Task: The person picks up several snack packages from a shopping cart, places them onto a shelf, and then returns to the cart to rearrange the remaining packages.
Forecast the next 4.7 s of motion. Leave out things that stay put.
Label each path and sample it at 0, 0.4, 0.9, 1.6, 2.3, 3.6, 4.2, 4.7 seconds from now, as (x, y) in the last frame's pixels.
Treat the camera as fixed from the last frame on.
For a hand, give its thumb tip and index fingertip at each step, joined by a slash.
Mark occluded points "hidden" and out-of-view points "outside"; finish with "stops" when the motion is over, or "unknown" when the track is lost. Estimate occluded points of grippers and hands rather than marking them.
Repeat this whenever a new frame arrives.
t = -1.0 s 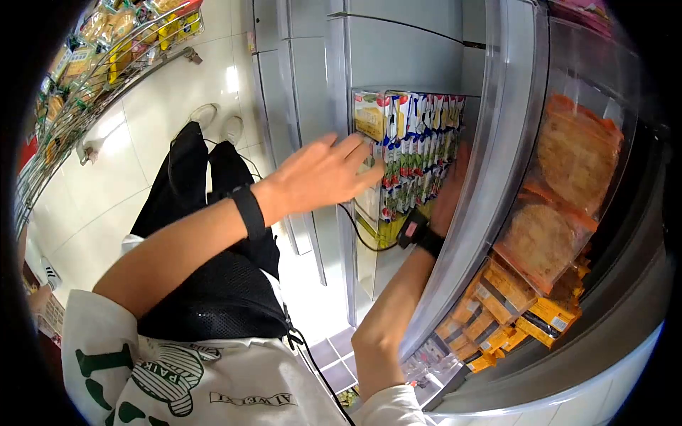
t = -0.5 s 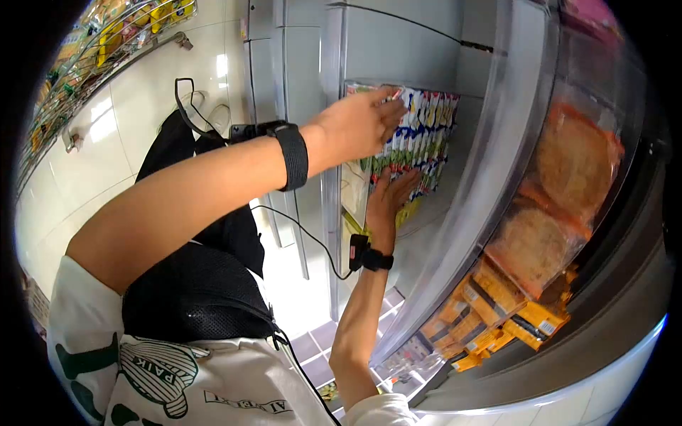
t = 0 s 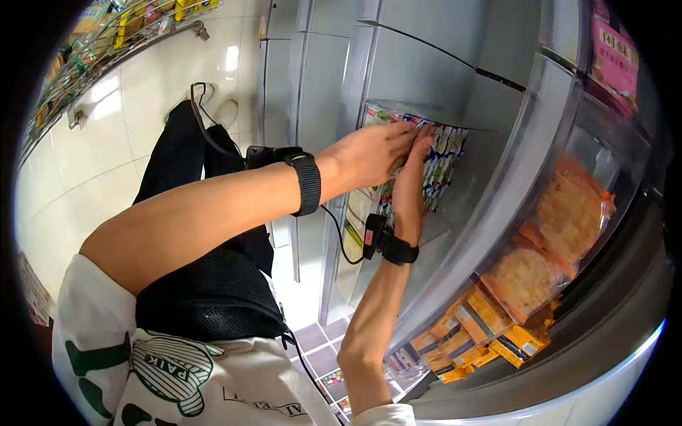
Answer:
left hand: (375, 158)/(393, 147) (375, 161)/(397, 145) (376, 162)/(400, 148) (370, 160)/(404, 149) (372, 196)/(406, 177) unknown
right hand: (428, 133)/(429, 121) (455, 129)/(469, 128) (471, 118)/(473, 118) (429, 181)/(431, 177) (420, 192)/(425, 185) (141, 198)/(184, 162) unknown

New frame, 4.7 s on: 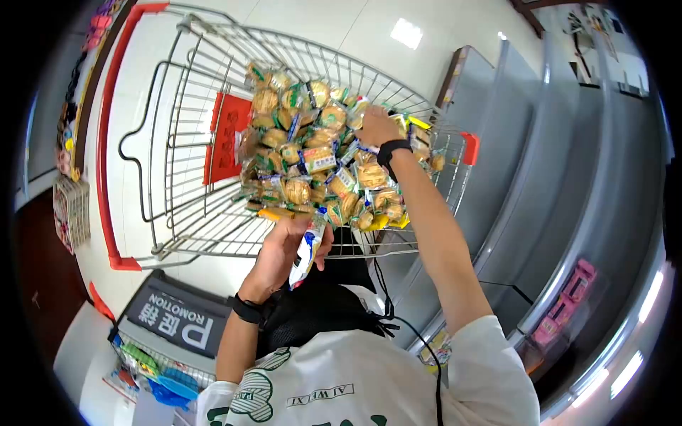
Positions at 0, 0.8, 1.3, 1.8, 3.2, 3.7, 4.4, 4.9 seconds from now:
white and blue cracker packet: (308, 250) (332, 183) (330, 213) (339, 217) (303, 229) (287, 228) (283, 233) (293, 233)
white and green cracker packet: (360, 111) (356, 149) (316, 194) (334, 195) (306, 235) (284, 232) (279, 235) (296, 237)
white and dark blue snack packet: hidden (389, 116) (356, 139) (368, 208) (304, 254) (285, 255) (281, 257) (295, 257)
left hand: (304, 218)/(330, 231) (346, 181)/(343, 174) (327, 211)/(317, 199) (333, 203)/(323, 193) (311, 235)/(300, 222) (297, 236)/(284, 215) (293, 248)/(279, 229) (302, 244)/(290, 224)
right hand: (355, 129)/(369, 107) (352, 173)/(360, 152) (346, 152)/(350, 152) (377, 207)/(362, 185) (319, 182)/(338, 151) (328, 115)/(342, 93) (331, 157)/(337, 141) (363, 164)/(374, 146)

